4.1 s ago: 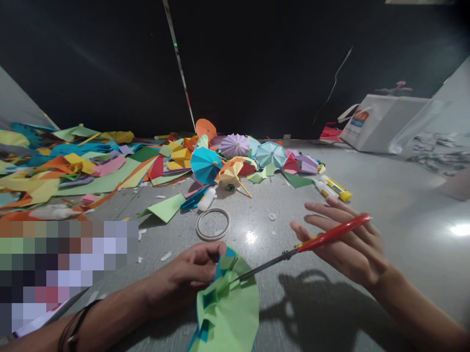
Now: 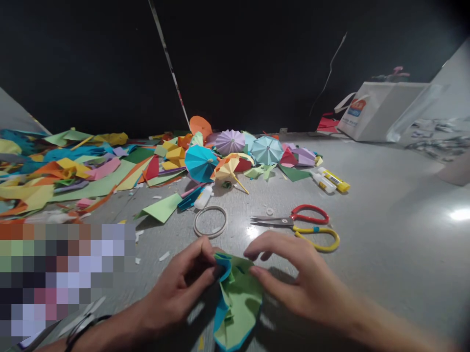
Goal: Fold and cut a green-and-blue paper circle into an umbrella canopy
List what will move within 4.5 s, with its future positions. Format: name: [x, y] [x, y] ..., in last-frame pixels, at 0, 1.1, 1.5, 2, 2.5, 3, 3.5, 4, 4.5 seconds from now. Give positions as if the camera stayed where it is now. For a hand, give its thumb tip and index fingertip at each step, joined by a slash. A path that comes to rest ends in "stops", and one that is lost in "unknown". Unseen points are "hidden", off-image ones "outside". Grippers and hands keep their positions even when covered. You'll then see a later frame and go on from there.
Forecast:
green-and-blue pleated paper circle: [237, 298] [248, 323] [245, 317] [248, 320] [254, 314] [254, 317] [254, 310] [253, 313] [254, 316]
left hand: [220, 267]/[212, 273] [235, 298]/[233, 308] [231, 293]/[231, 299] [232, 298]/[234, 308] [236, 309]/[243, 314] [234, 289]/[235, 292] [234, 289]/[236, 295] [230, 282]/[228, 284] [232, 280]/[230, 284]
right hand: [252, 270]/[247, 263] [251, 292]/[247, 298] [248, 301]/[240, 302] [248, 305]/[245, 306] [252, 297]/[250, 298] [254, 292]/[254, 299] [252, 291]/[249, 291] [250, 291]/[248, 292] [250, 286]/[248, 292]

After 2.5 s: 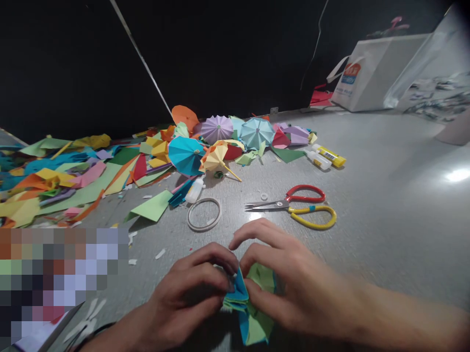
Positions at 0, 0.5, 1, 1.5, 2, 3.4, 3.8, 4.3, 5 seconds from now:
green-and-blue pleated paper circle: [248, 301] [248, 304] [248, 297] [248, 299] [249, 302] [248, 291] [237, 267] [235, 257] [228, 250]
left hand: [229, 298]/[236, 303] [224, 280]/[226, 282] [226, 279]/[229, 285] [223, 272]/[222, 274] [225, 270]/[224, 274] [227, 283]/[227, 286] [220, 280]/[221, 279] [212, 273]/[228, 273] [219, 286]/[234, 280]
right hand: [246, 284]/[243, 286] [248, 279]/[247, 286] [247, 278]/[242, 279] [244, 279]/[241, 280] [244, 273]/[242, 280] [247, 273]/[242, 277] [244, 259]/[243, 264] [240, 268]/[237, 248] [244, 251]/[237, 249]

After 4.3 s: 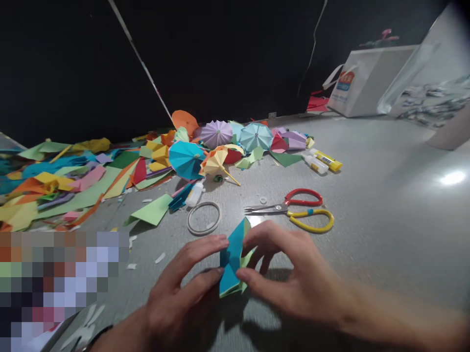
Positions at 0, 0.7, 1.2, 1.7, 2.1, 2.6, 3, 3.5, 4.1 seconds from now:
green-and-blue pleated paper circle: [235, 260] [229, 253] [227, 251] [229, 247] [227, 250] [232, 245] [230, 248] [228, 254] [229, 256]
left hand: [213, 275]/[229, 276] [220, 289]/[234, 283] [217, 288]/[230, 281] [209, 281]/[226, 271] [207, 291]/[228, 278] [214, 274]/[228, 267] [210, 282]/[228, 272] [203, 296]/[227, 281] [198, 304]/[226, 286]
right hand: [240, 270]/[237, 251] [245, 254]/[237, 252] [245, 261]/[233, 257] [257, 269]/[231, 278] [247, 274]/[230, 272] [250, 262]/[236, 260] [258, 270]/[233, 272] [252, 278]/[232, 282] [250, 291]/[230, 296]

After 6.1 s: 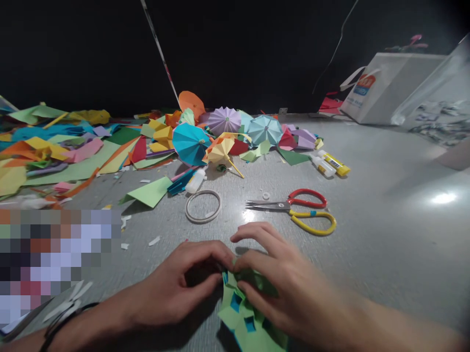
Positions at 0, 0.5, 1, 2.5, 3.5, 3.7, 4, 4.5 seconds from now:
green-and-blue pleated paper circle: [246, 310] [253, 310] [256, 307] [198, 345] [214, 319] [215, 318] [212, 323] [200, 336]
scissors with red and yellow handles: [293, 208] [293, 208] [293, 208] [282, 213] [269, 233] [269, 235] [265, 239] [260, 249]
left hand: [219, 272]/[234, 276] [237, 281]/[242, 273] [232, 278]/[243, 272] [189, 305]/[215, 294] [197, 287]/[210, 280] [198, 288]/[212, 277] [198, 292]/[212, 281] [204, 288]/[215, 291]
right hand: [242, 281]/[234, 279] [245, 276]/[243, 283] [249, 278]/[245, 285] [285, 215]/[292, 202] [278, 227]/[276, 226] [280, 228]/[276, 230] [276, 231]/[270, 233] [269, 237]/[265, 237]

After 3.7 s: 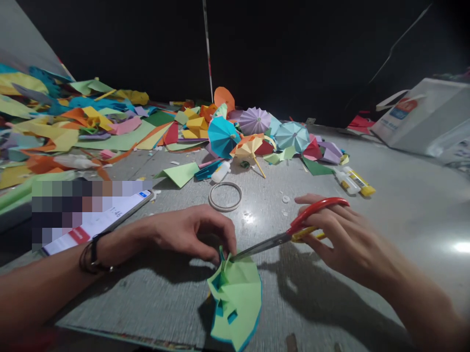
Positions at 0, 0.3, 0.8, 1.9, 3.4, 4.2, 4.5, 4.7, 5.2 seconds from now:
green-and-blue pleated paper circle: [236, 296] [233, 300] [223, 308] [240, 207] [234, 214] [235, 222] [242, 239] [243, 244] [246, 248]
scissors with red and yellow handles: [291, 235] [287, 237] [280, 246] [291, 210] [302, 212] [309, 204] [312, 207] stops
left hand: [222, 266]/[234, 260] [223, 270]/[234, 263] [229, 267]/[236, 273] [230, 219]/[231, 168] [233, 226]/[239, 205] [234, 229]/[242, 215] [237, 242]/[250, 234] [232, 249]/[253, 239] [237, 254]/[257, 242]
right hand: [303, 231]/[300, 231] [299, 233]/[294, 233] [290, 237]/[288, 236] [301, 217]/[304, 206] [312, 212]/[309, 206] [318, 204]/[315, 200] [277, 240]/[270, 238] [268, 242]/[263, 239] [263, 239]/[261, 244]

